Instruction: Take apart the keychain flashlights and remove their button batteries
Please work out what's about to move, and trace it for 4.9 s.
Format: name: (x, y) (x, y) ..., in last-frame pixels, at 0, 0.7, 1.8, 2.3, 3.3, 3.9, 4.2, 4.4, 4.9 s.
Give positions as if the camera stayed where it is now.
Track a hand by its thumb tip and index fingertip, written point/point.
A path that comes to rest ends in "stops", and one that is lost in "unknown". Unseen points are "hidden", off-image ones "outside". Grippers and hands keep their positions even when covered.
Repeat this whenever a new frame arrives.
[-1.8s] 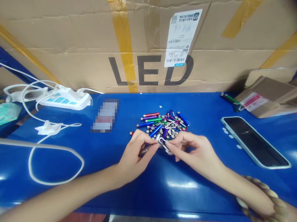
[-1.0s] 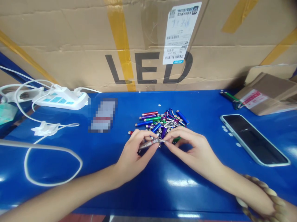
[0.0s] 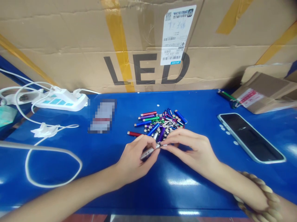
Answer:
silver keychain flashlight: (148, 152) (145, 146) (143, 146) (147, 153) (149, 145) (147, 141) (150, 139) (151, 141) (157, 145)
silver carabiner clip: (163, 146) (159, 139) (160, 144) (159, 147) (164, 142) (169, 123) stops
left hand: (155, 149)/(154, 150) (151, 144)/(149, 145) (152, 140)/(150, 148) (156, 149)/(149, 159) (155, 146)/(157, 145) (154, 139)/(154, 137) (153, 140)/(156, 138) (152, 142)/(152, 145) (156, 145)/(162, 145)
right hand: (165, 144)/(162, 145) (166, 148)/(167, 153) (163, 150)/(157, 140) (162, 152)/(159, 145) (166, 143)/(166, 147) (174, 127)/(169, 116) (164, 136)/(160, 132) (163, 139)/(159, 133) (165, 141)/(166, 141)

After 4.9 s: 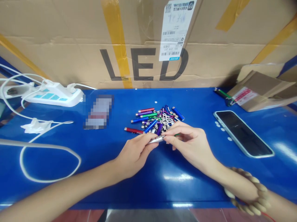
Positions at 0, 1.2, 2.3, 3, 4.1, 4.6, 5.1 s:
silver keychain flashlight: (155, 141) (143, 130) (159, 151) (164, 148) stops
left hand: (154, 141)/(159, 140) (147, 129)/(152, 128) (160, 152)/(164, 150) (156, 151)/(163, 154) (158, 156)/(163, 158) stops
right hand: (163, 136)/(163, 137) (165, 128)/(164, 127) (178, 112)/(185, 129) (178, 117)/(194, 135) (174, 123)/(192, 136) (173, 120)/(185, 133) (168, 134)/(174, 136)

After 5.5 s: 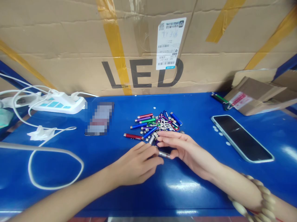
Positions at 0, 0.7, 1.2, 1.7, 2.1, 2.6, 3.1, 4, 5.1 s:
left hand: (157, 162)/(161, 163) (156, 162)/(161, 164) (156, 162)/(161, 163) (156, 161)/(161, 163) (157, 161)/(163, 164) (156, 162)/(163, 166) (157, 166)/(162, 168) (159, 162)/(164, 163) (169, 181)/(169, 182)
right hand: (163, 139)/(157, 133) (160, 142)/(156, 133) (160, 139)/(157, 134) (159, 140)/(156, 135) (176, 120)/(173, 114) (214, 108)/(211, 103) (212, 110)/(216, 108) (219, 110)/(221, 108) (214, 110)/(217, 110)

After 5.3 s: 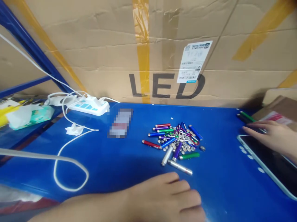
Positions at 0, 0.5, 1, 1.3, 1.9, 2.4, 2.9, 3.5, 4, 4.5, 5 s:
black keychain flashlight: (258, 129) (239, 122) (192, 144) (184, 170) (178, 154) (164, 161) (152, 150) (157, 158) (158, 155) (159, 160) (160, 157)
black carabiner clip: hidden (255, 128) (211, 148) (198, 172) (193, 155) (180, 156) (167, 147) (172, 155) (173, 157) (174, 158) (175, 154)
left hand: (195, 209)/(193, 210) (194, 215)/(192, 212) (180, 167)/(184, 150) (185, 168)/(177, 169) (173, 154)/(178, 152) (172, 159)/(172, 152) (164, 145)/(164, 156) (168, 158)/(160, 168) (168, 154)/(163, 164) (169, 159)/(161, 167) (169, 156)/(168, 165)
right hand: (241, 128)/(245, 130) (245, 129)/(247, 127) (204, 147)/(203, 146) (187, 174)/(183, 167) (191, 159)/(187, 159) (187, 158)/(184, 156) (178, 152)/(174, 152) (182, 162)/(174, 155) (179, 163)/(173, 153) (176, 168)/(171, 163) (180, 158)/(174, 157)

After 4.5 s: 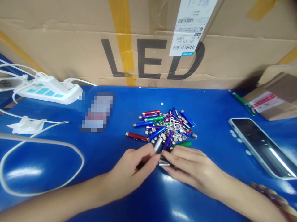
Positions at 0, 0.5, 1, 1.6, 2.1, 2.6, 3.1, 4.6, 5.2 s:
black keychain flashlight: (142, 164) (144, 161) (150, 145) (161, 160) (141, 144) (137, 149) (140, 156) (147, 161) (144, 166)
black carabiner clip: (162, 158) (165, 154) (180, 129) hidden hidden hidden hidden hidden hidden
left hand: (157, 156)/(147, 167) (157, 153)/(155, 163) (153, 146)/(157, 145) (159, 162)/(164, 166) (151, 141)/(155, 134) (150, 140)/(154, 140) (148, 148)/(159, 148) (149, 156)/(160, 166) (149, 160)/(160, 171)
right hand: (166, 167)/(160, 160) (170, 155)/(163, 153) (180, 137)/(173, 119) (171, 150)/(168, 154) (177, 135)/(175, 134) (175, 139)/(172, 137) (177, 135)/(172, 132) (244, 107)/(250, 109) (239, 112)/(240, 115)

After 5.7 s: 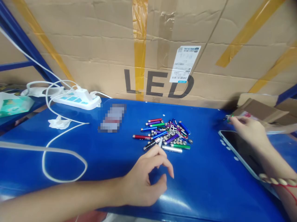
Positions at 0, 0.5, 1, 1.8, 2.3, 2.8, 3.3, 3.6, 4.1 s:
green flashlight with carabiner: (212, 121) (188, 128) (167, 157) (157, 151) (153, 162) (154, 159) stops
left hand: (161, 173)/(171, 179) (164, 168)/(168, 162) (169, 161)/(168, 154) (161, 153)/(161, 149) (162, 159)/(161, 166) (163, 157)/(158, 167) (160, 154)/(155, 166) (159, 151)/(156, 164) (160, 155)/(158, 166)

